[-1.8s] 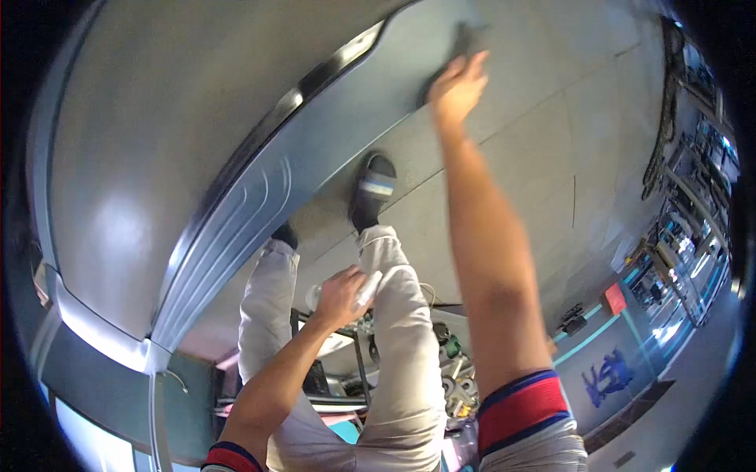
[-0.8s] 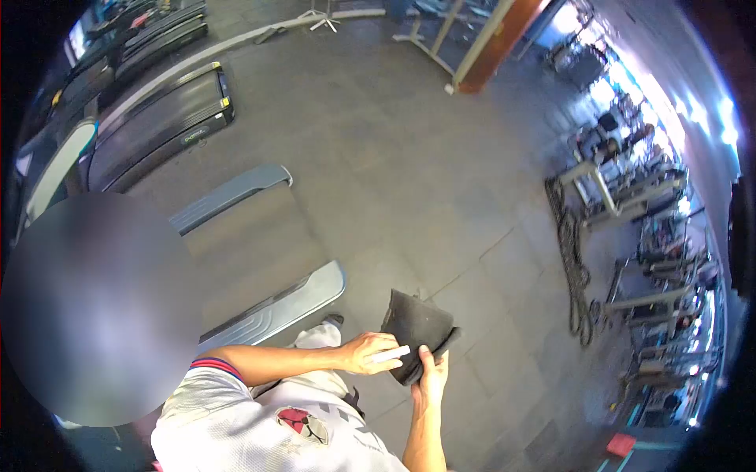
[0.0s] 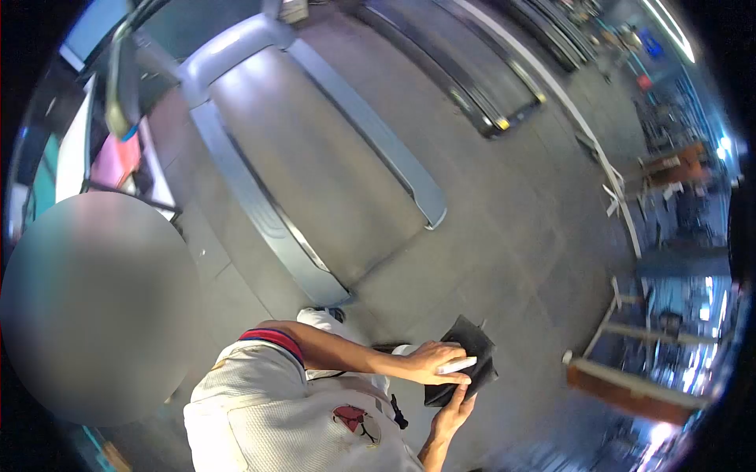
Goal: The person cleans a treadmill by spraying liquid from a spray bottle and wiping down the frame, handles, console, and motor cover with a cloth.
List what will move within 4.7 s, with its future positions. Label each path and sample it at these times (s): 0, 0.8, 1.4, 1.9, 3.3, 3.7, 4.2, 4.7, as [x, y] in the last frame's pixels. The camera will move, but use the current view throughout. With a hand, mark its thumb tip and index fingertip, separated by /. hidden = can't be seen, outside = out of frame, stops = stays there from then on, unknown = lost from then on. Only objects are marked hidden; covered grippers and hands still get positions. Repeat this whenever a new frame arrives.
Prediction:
dark gray cloth: [463, 356] [588, 250] [572, 120] [510, 103] [388, 115] [413, 181] [395, 157] [432, 209]
clear spray bottle with white nozzle: [451, 367] [586, 250] [591, 138] [495, 154] [428, 139] [464, 145] [465, 147] [466, 154]
left hand: [467, 385]/[460, 365] [599, 251]/[594, 242] [603, 139]/[593, 129] [493, 144]/[490, 152] [423, 135]/[424, 140] [458, 135]/[456, 139] [458, 132]/[456, 137] [459, 141]/[456, 143]
right hand: [464, 386]/[466, 374] [610, 254]/[598, 250] [583, 121]/[577, 120] [512, 90]/[506, 93] [394, 115]/[386, 114] [423, 196]/[406, 194] [404, 164]/[389, 163] [451, 205]/[445, 217]

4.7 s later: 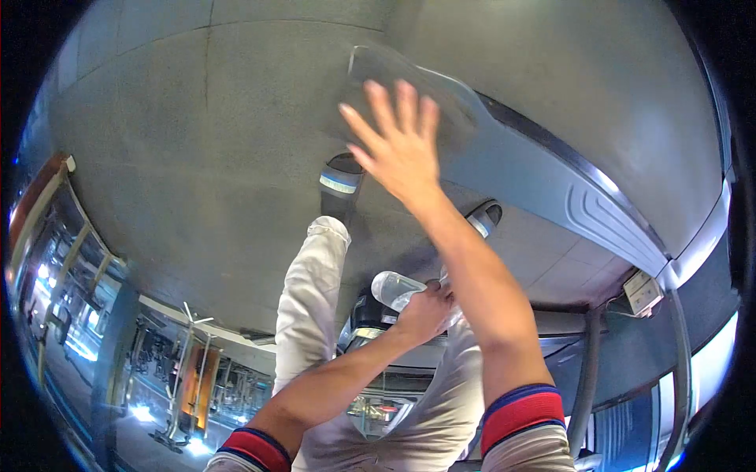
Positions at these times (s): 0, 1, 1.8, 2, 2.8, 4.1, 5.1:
dark gray cloth: [399, 104] [367, 51] [534, 151] [524, 142] [496, 133] [506, 154] [555, 350]
clear spray bottle with white nozzle: [410, 294] [417, 296] [418, 294] [421, 297] [436, 297] [423, 299] [588, 268]
left hand: [448, 315]/[447, 302] [451, 312]/[455, 299] [454, 317]/[456, 305] [453, 322]/[459, 308] [483, 315]/[479, 303] [451, 319]/[450, 304] [612, 262]/[598, 252]
right hand: [352, 154]/[345, 109] [333, 108]/[343, 90] [511, 150]/[530, 122] [495, 134]/[521, 108] [462, 128]/[490, 97] [459, 166]/[485, 138] [565, 363]/[560, 353]

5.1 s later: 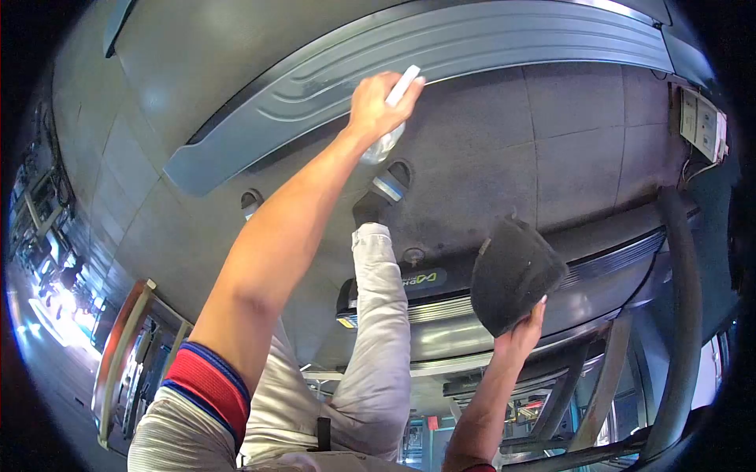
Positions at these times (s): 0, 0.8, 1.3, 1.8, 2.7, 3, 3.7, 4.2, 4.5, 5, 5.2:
dark gray cloth: [515, 276] [388, 24] [269, 95] [395, 38] [308, 75] [381, 37] [616, 88] [651, 193] [672, 176] [596, 2] outside
clear spray bottle with white nozzle: [387, 127] [334, 252] [330, 235] [413, 218] [367, 207] [401, 206] [515, 52] [627, 69] [624, 94] [565, 184] [582, 182]
left hand: [425, 81]/[402, 94] [376, 243]/[367, 236] [384, 226]/[378, 205] [464, 207]/[453, 196] [444, 188]/[447, 181] [465, 201]/[446, 198] [520, 10]/[506, 30] [644, 46]/[630, 57] [655, 93]/[640, 87] [599, 170]/[587, 161] [623, 179]/[611, 167]
right hand: [546, 294]/[537, 279] [360, 50]/[361, 10] [247, 140]/[230, 119] [359, 56]/[367, 24] [260, 92]/[260, 75] [359, 76]/[343, 49] [626, 81]/[628, 81] [671, 195]/[664, 194] [695, 179]/[685, 183] [564, 5]/outside [473, 0]/outside

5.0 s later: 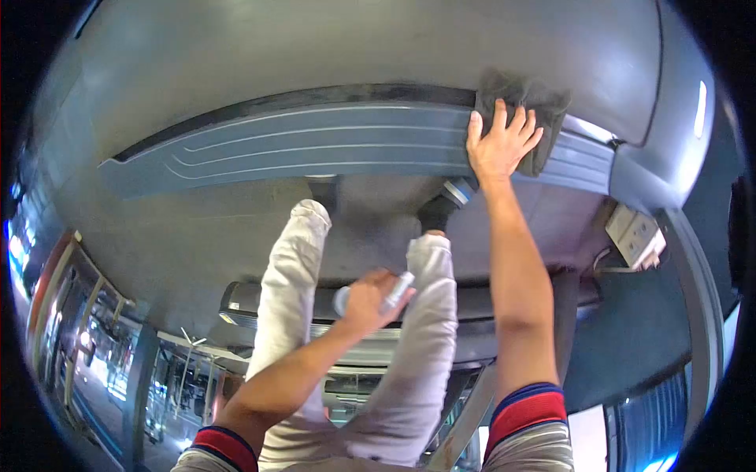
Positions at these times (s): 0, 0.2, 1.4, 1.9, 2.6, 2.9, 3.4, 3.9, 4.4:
dark gray cloth: [520, 118] [392, 105] [444, 133] [481, 114] [616, 144] [574, 144] [590, 152] [596, 177] [553, 177]
clear spray bottle with white nozzle: [366, 299] [396, 295] [387, 285] [408, 280] [426, 266] [433, 270] [432, 273] [423, 271] [403, 267]
left hand: [410, 294]/[401, 284] [443, 302]/[436, 288] [438, 288]/[425, 277] [451, 284]/[439, 274] [465, 271]/[451, 261] [466, 274]/[455, 264] [464, 281]/[453, 270] [461, 276]/[447, 267] [442, 287]/[435, 272]
right hand: [472, 114]/[500, 99] [335, 117]/[355, 104] [410, 165]/[418, 134] [455, 133]/[466, 109] [605, 145]/[613, 139] [545, 149]/[562, 134] [567, 150]/[585, 138] [588, 167]/[604, 183] [552, 175]/[543, 186]

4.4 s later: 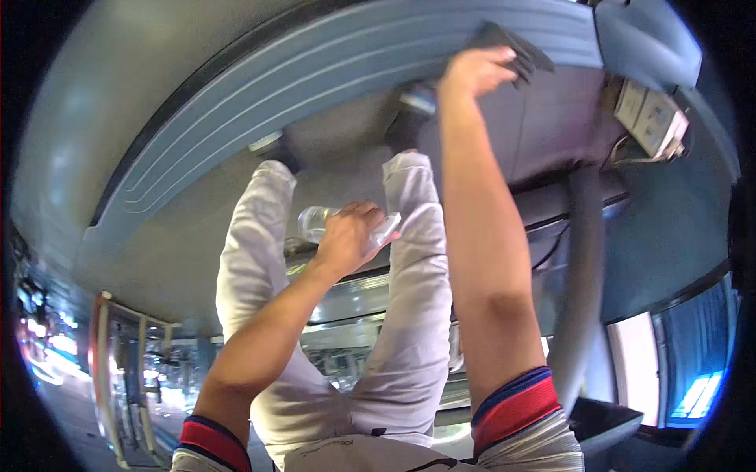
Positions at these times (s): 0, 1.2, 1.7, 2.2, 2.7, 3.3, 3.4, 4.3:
dark gray cloth: [510, 53] [499, 356] outside outside outside [479, 466] [480, 458] outside
clear spray bottle with white nozzle: [337, 227] [302, 455] outside outside outside outside outside outside
left hand: [393, 236]/[380, 220] [321, 444]/[309, 437] outside outside outside outside outside outside
right hand: [505, 50]/[503, 70] [477, 361]/[498, 356] outside outside outside outside/[486, 462] [468, 464]/[482, 452] outside

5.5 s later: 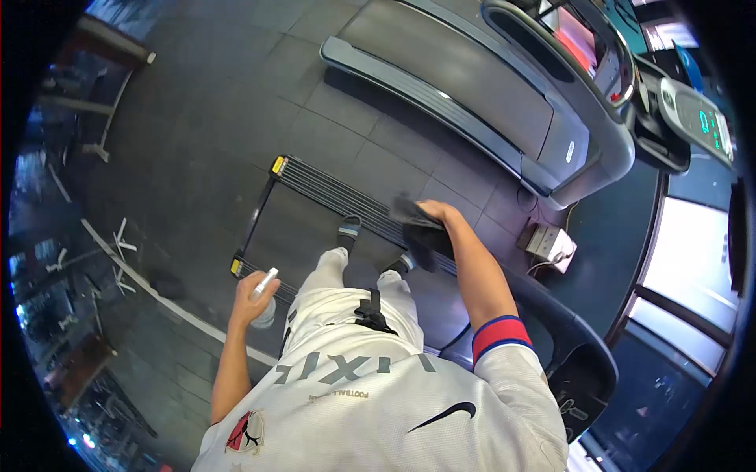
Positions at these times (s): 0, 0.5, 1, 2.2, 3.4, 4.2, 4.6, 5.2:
dark gray cloth: [419, 227] [506, 256] [459, 239] [445, 229] [484, 253] [566, 312] [600, 340] [564, 326]
clear spray bottle with white nozzle: [263, 302] [280, 279] [277, 280] [285, 286] [415, 309] [528, 324] [562, 343] [540, 324]
left hand: [277, 283]/[271, 284] [297, 260]/[290, 260] [293, 260]/[286, 258] [310, 271]/[302, 267] [437, 291]/[418, 288] [541, 319]/[527, 311] [565, 351]/[562, 344] [549, 325]/[543, 318]
right hand: [405, 212]/[407, 214] [473, 237]/[475, 248] [455, 258]/[470, 235] [447, 249]/[460, 234] [479, 245]/[476, 245] [558, 308]/[566, 304] [601, 333]/[601, 334] [559, 311]/[572, 309]

